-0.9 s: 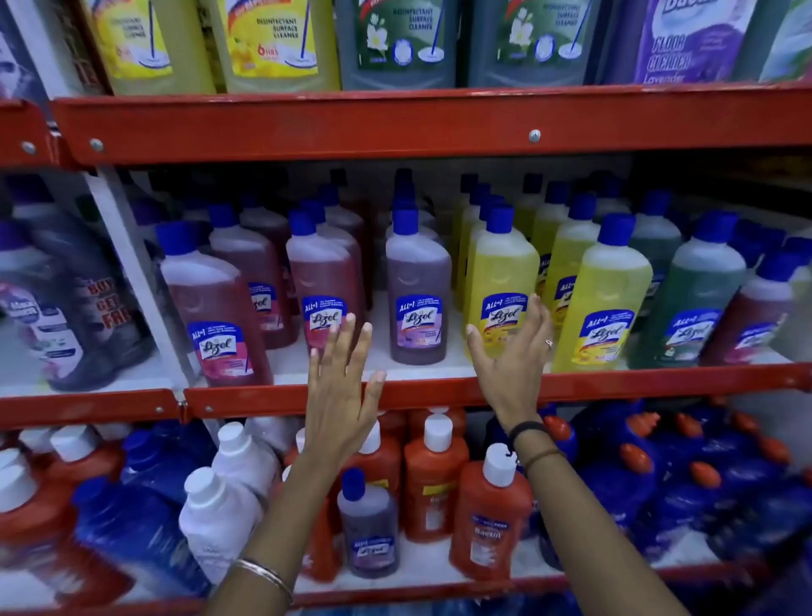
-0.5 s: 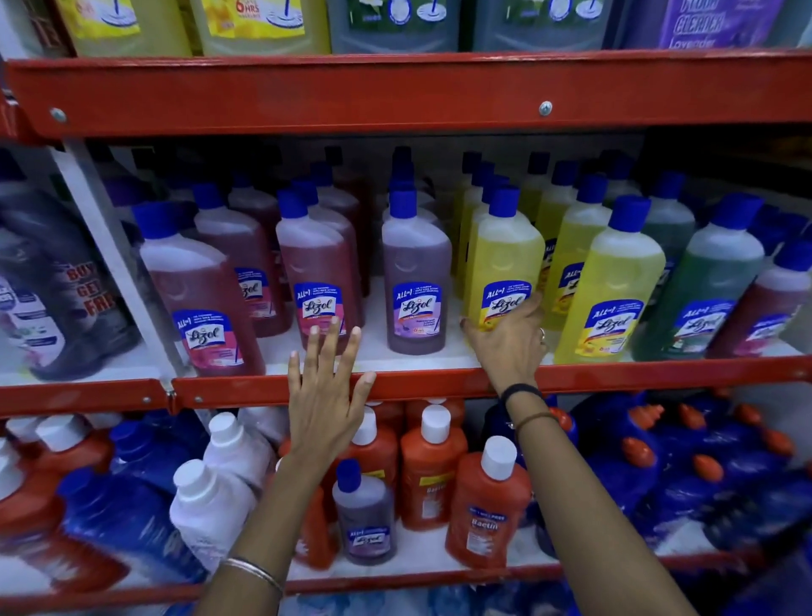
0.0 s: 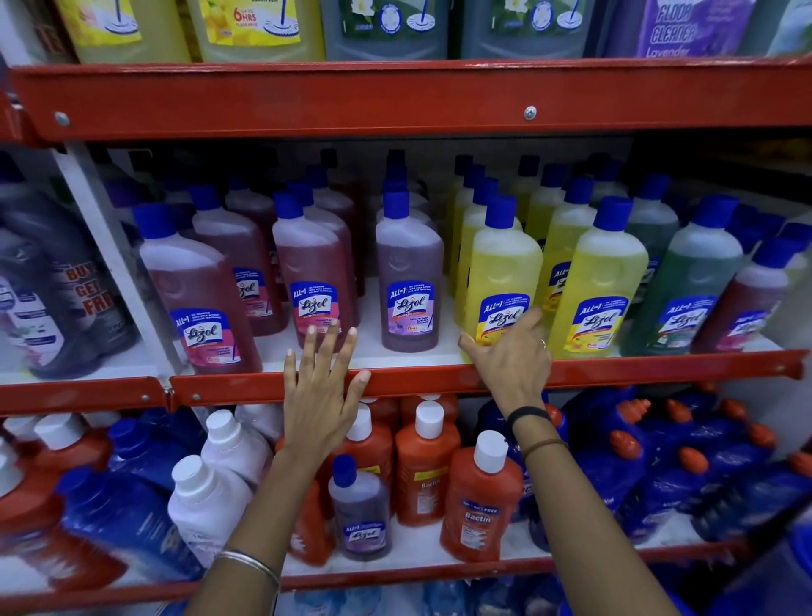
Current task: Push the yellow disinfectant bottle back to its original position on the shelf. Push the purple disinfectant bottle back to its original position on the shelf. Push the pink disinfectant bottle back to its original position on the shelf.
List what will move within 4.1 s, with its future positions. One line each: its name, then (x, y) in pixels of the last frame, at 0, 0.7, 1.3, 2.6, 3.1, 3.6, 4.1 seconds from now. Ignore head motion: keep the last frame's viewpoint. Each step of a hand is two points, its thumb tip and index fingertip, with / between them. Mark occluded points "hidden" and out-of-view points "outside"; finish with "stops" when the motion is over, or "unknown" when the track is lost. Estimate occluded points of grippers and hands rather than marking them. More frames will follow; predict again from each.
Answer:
pink Lizol bottle with blue cap: (311, 274) (311, 274) (311, 274) (310, 272) (317, 274) (313, 291) (305, 295)
left hand: (363, 370)/(349, 333) (333, 388)/(318, 346) (326, 388)/(313, 345) (266, 415)/(249, 369) (264, 419)/(245, 366) (267, 419)/(249, 366) (275, 348)/(273, 316)
right hand: (463, 332)/(533, 310) (408, 351)/(448, 314) (374, 317)/(444, 290) (281, 321)/(357, 282) (281, 321)/(357, 282) (276, 345)/(352, 300) (357, 328)/(347, 313)

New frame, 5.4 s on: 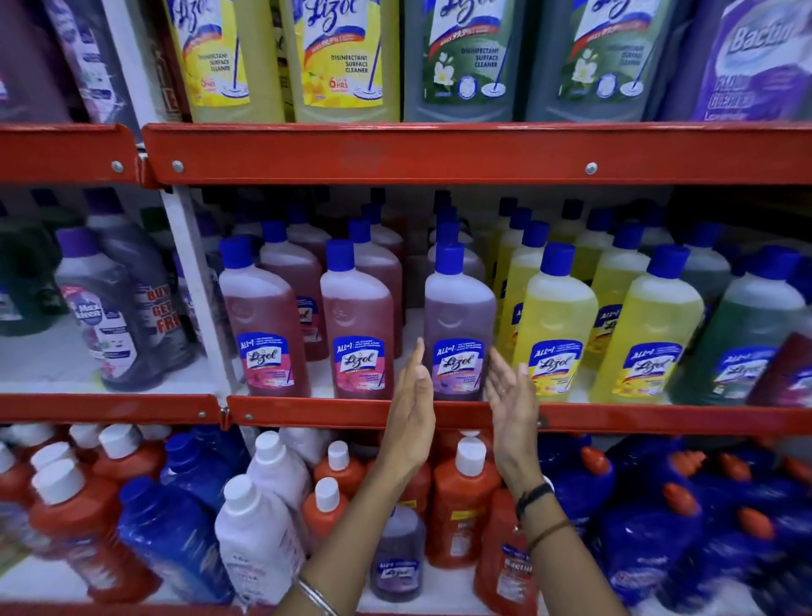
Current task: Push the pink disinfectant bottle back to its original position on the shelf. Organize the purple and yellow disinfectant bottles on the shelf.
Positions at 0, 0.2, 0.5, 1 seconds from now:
left hand: (426, 364)/(423, 336) (424, 364)/(420, 335) (442, 388)/(437, 360) (530, 362)/(529, 337)
right hand: (515, 360)/(489, 346) (519, 359)/(489, 347) (548, 367)/(513, 349) (630, 364)/(584, 348)

